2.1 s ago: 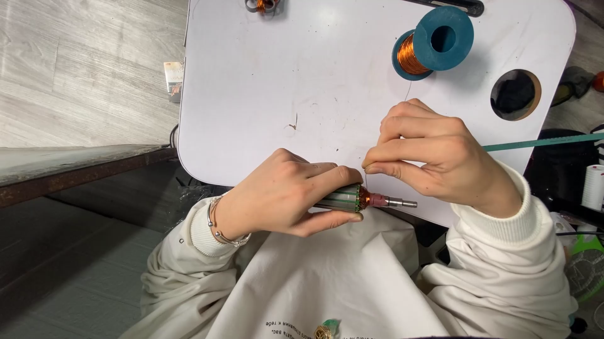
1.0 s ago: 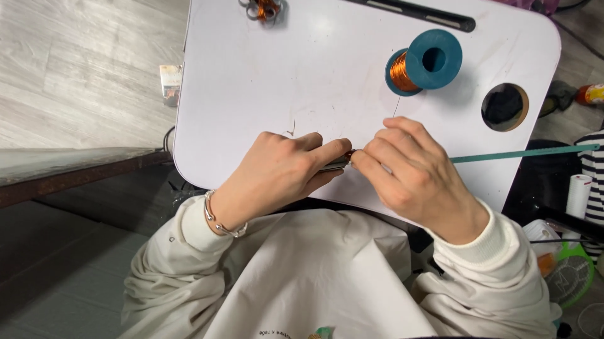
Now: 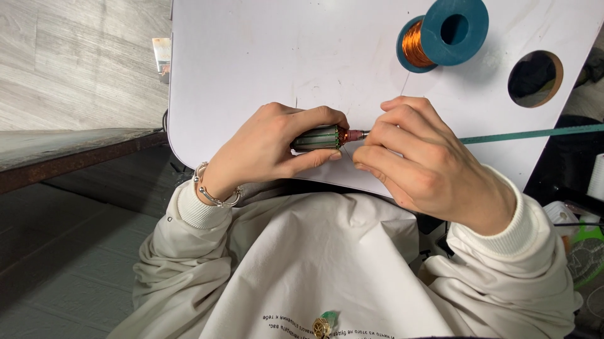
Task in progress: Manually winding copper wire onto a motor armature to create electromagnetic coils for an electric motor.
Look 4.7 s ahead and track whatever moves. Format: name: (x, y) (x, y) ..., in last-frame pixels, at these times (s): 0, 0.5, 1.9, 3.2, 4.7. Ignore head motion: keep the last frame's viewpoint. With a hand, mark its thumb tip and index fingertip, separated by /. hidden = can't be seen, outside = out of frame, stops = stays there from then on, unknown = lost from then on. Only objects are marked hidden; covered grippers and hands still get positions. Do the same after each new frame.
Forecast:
motor armature with copper windings: (327, 138) (316, 126) (325, 156) (332, 176) (323, 167)
left hand: (336, 159)/(339, 129) (329, 152)/(335, 119) (330, 181)/(346, 152) (340, 203)/(345, 167) (331, 189)/(343, 163)
right hand: (362, 157)/(358, 158) (365, 166)/(358, 163) (388, 179)/(389, 173) (391, 158)/(385, 155) (410, 123)/(403, 118)

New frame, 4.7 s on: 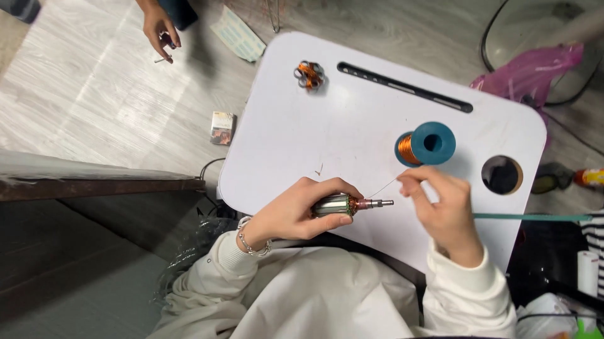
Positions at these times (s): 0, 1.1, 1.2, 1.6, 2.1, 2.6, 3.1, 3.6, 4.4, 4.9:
motor armature with copper windings: (342, 204) (315, 182) (323, 193) (343, 212) (340, 203) (344, 200) stops
left hand: (347, 221)/(356, 204) (321, 196)/(328, 173) (332, 208)/(339, 184) (352, 225)/(358, 198) (348, 218)/(353, 189) (351, 212)/(351, 185) (355, 215)/(357, 187) (356, 219)/(353, 190) (354, 211)/(354, 185) (355, 212)/(356, 185)
right hand: (406, 182)/(401, 178) (386, 226)/(378, 214) (378, 244)/(372, 187) (369, 209)/(366, 206) (370, 209)/(366, 210) (371, 206)/(363, 202) (374, 208)/(365, 202) (375, 215)/(372, 204) (373, 212)/(366, 200) (377, 211)/(367, 199)

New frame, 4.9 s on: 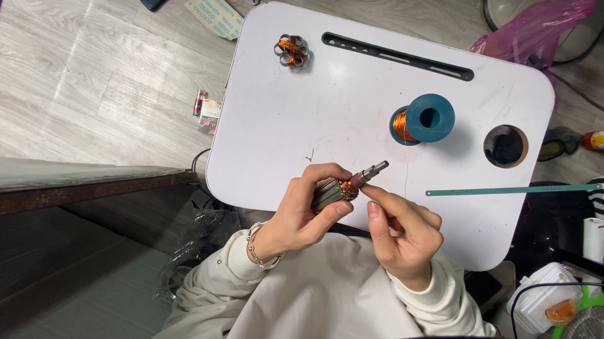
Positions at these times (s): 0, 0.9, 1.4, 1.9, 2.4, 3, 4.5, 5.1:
motor armature with copper windings: (340, 190) (342, 197) (340, 196) (336, 189) (337, 190) (348, 202) (341, 198) (344, 209)
left hand: (350, 204)/(350, 175) (346, 211)/(343, 185) (344, 212)/(342, 181) (336, 203)/(335, 175) (338, 206)/(340, 173) (343, 214)/(351, 183) (341, 207)/(344, 175) (344, 225)/(354, 187)
right hand: (373, 201)/(362, 189) (376, 215)/(372, 196) (373, 215)/(368, 196) (370, 209)/(366, 193) (366, 212)/(361, 201) (370, 223)/(369, 212) (367, 201)/(361, 205) (371, 195)/(367, 192)

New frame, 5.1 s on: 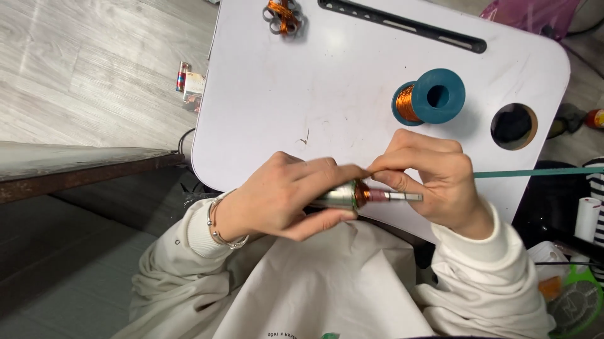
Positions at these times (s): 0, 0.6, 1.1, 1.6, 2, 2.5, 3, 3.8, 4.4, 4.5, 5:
motor armature with copper windings: (347, 195) (339, 162) (343, 188) (344, 163) (339, 147) (340, 166) (352, 178) (305, 111) (240, 82) (236, 84) (193, 116)
teal spool of copper wire: (428, 98) (428, 98) (428, 98) (428, 98) (428, 98) (428, 98) (428, 98) (418, 105) (423, 125) (436, 124) (468, 87)
left hand: (347, 211)/(359, 170) (336, 173)/(345, 141) (345, 201)/(353, 172) (352, 180)/(358, 147) (344, 160)/(349, 131) (339, 174)/(335, 156) (350, 195)/(358, 166) (313, 123)/(318, 94) (245, 85)/(244, 61) (240, 86)/(239, 62) (202, 126)/(192, 96)
right hand: (375, 179)/(371, 176) (358, 161)/(358, 167) (364, 162)/(358, 163) (361, 162)/(361, 166) (361, 153)/(356, 161) (364, 161)/(360, 160) (374, 166)/(371, 161) (382, 125)/(395, 90) (461, 139)/(435, 121) (473, 137)/(452, 120) (474, 90)/(491, 87)

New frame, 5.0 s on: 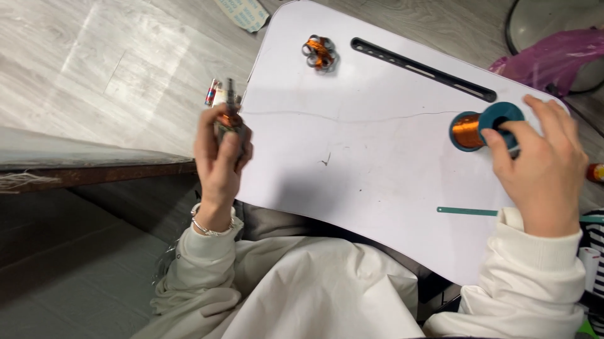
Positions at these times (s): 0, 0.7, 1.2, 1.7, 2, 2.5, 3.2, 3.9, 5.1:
motor armature with copper windings: (229, 125) (338, 183) (367, 224) (362, 199) (357, 190) (362, 222) (358, 189) (363, 186) (378, 223)
left hand: (236, 135)/(231, 107) (348, 203)/(355, 165) (361, 231)/(373, 199) (371, 209)/(376, 166) (351, 197)/(364, 168) (358, 215)/(369, 183) (365, 206)/(379, 177) (363, 194)/(380, 182) (382, 232)/(381, 205)
right hand: (492, 132)/(509, 131) (365, 202)/(362, 194) (395, 209)/(391, 207) (385, 219)/(377, 208) (393, 211)/(383, 207) (390, 213)/(383, 208) (386, 211)/(381, 205) (394, 213)/(385, 209) (408, 210)/(402, 205)

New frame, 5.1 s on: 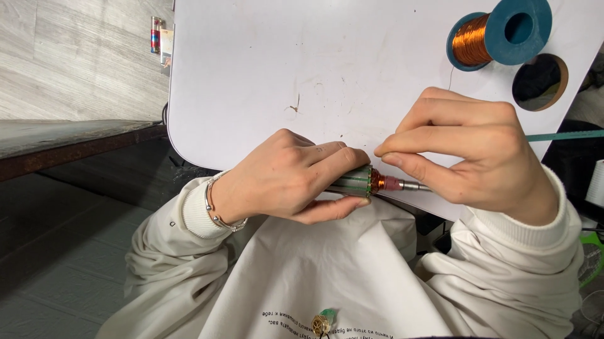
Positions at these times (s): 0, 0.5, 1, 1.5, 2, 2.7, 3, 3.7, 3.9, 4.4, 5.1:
motor armature with copper windings: (357, 181) (342, 123) (346, 127) (356, 159) (300, 90) (186, 62) (214, 91) (312, 132) (331, 145) (345, 184) (327, 130)
teal spool of copper wire: (499, 34) (499, 34) (499, 34) (499, 34) (499, 34) (520, 45) (550, 19) stops
left hand: (362, 191)/(360, 159) (355, 139)/(364, 94) (349, 129)/(342, 101) (361, 165)/(379, 129) (315, 104)/(312, 63) (192, 65)/(184, 30) (220, 103)/(218, 63) (331, 147)/(329, 100) (338, 161)/(337, 112) (358, 203)/(355, 164) (340, 146)/(342, 105)
right hand: (394, 160)/(385, 155) (375, 139)/(371, 138) (374, 128)/(369, 126) (391, 135)/(379, 133) (443, 83)/(454, 53) (526, 40)/(544, 42) (514, 41)/(515, 21) (345, 142)/(332, 145) (359, 146)/(352, 144) (380, 155)/(366, 152) (375, 154)/(363, 151)

